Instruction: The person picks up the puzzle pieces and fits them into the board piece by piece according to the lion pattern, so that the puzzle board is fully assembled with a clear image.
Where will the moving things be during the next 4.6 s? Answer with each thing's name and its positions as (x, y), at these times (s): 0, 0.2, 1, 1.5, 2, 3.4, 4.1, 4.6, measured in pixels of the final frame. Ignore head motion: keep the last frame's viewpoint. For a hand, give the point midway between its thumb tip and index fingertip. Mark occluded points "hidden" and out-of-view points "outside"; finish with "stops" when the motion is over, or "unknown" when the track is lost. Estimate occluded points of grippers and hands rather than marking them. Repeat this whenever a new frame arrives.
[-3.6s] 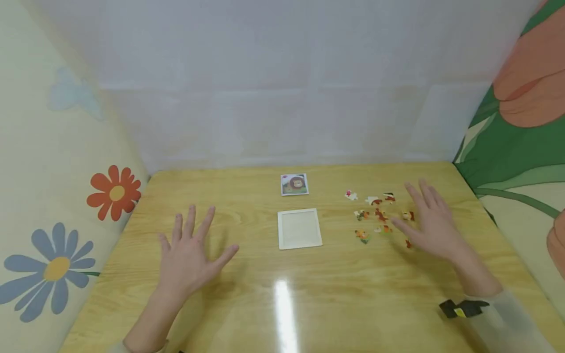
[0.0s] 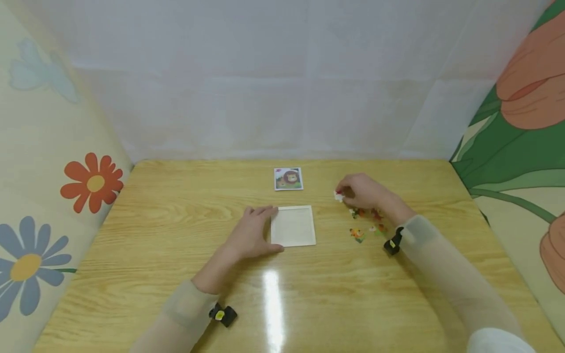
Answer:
white puzzle piece with pink mark: (339, 197) (339, 196) (291, 213) (281, 216) stops
right hand: (322, 195) (321, 196) (275, 211) (265, 216) (265, 215) (266, 214) (321, 179) (350, 188)

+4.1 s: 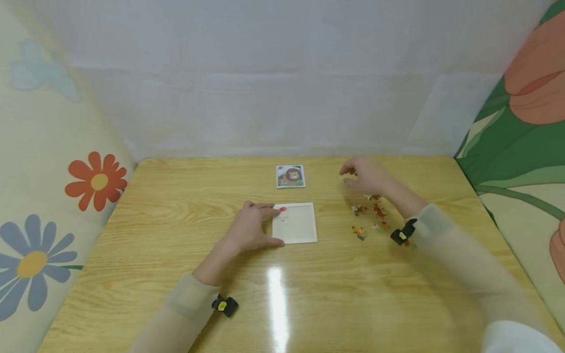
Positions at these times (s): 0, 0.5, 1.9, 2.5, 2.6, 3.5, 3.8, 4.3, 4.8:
white puzzle piece with brown mane patch: (372, 197) (372, 197) (362, 194) (326, 193) (319, 196) (294, 215) stops
right hand: (323, 177) (352, 186) (345, 196) (307, 194) (300, 198) (277, 216) stops

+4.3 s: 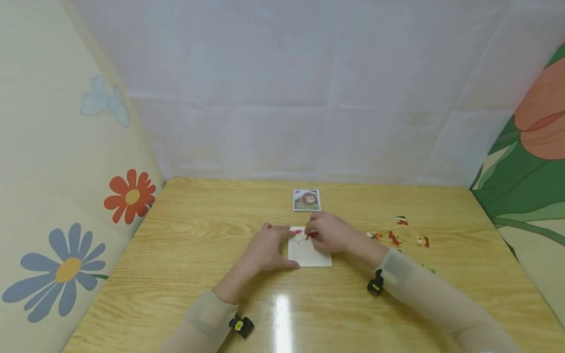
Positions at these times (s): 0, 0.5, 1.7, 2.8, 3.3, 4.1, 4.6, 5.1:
puzzle piece with dark green corner and mane: (402, 221) (402, 221) (402, 221) (402, 221) (402, 221) (400, 220) (396, 215) (377, 213)
right hand: (291, 235) (291, 235) (296, 229) (369, 201) (382, 212) (379, 218) (375, 214) (354, 212)

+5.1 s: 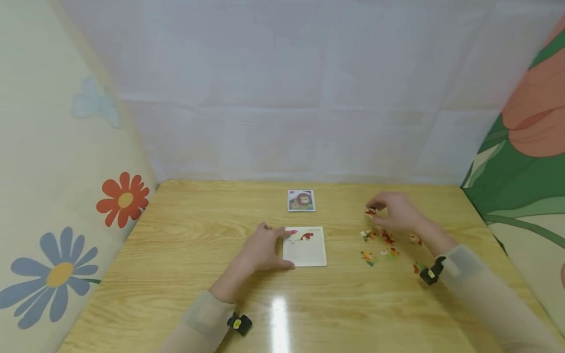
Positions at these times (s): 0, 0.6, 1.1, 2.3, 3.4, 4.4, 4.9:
puzzle piece with dark green corner and mane: (372, 212) (343, 218) (324, 229) (317, 234) stops
right hand: (349, 211) (324, 217) (306, 228) (297, 235) (320, 214) (348, 229) (348, 234)

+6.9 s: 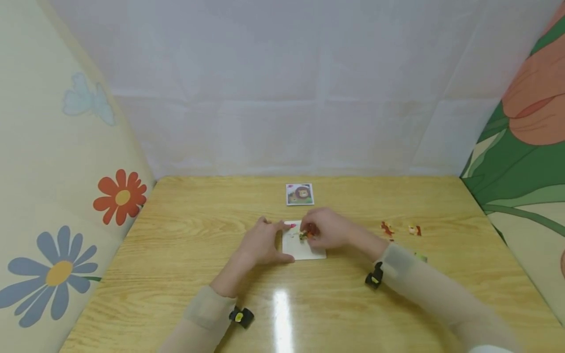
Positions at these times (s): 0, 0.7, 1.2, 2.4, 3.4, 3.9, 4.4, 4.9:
white, green and orange puzzle piece: (305, 234) (293, 239) stops
reddish-brown puzzle piece: (387, 228) (387, 228) (387, 228) (387, 228) (387, 228) (386, 227) (385, 227) (375, 225)
right hand: (288, 234) (277, 238) (275, 238) (292, 222) (363, 211) (365, 226) (365, 226) (357, 224)

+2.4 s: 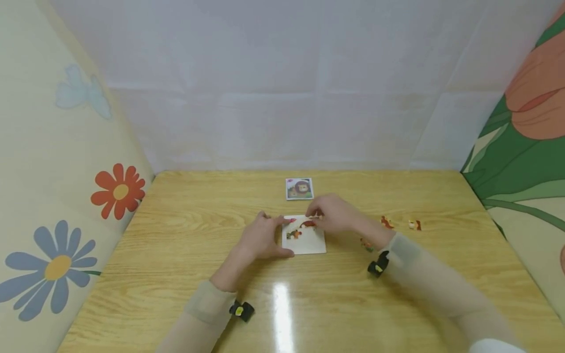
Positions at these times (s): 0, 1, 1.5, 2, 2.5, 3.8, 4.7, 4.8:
reddish-brown puzzle piece: (387, 223) (387, 223) (386, 222) (385, 223) (375, 220) (310, 227) (304, 234) (304, 234)
right hand: (292, 217) (363, 206) (365, 221) (365, 221) (357, 219) (291, 226) (286, 233) (286, 234)

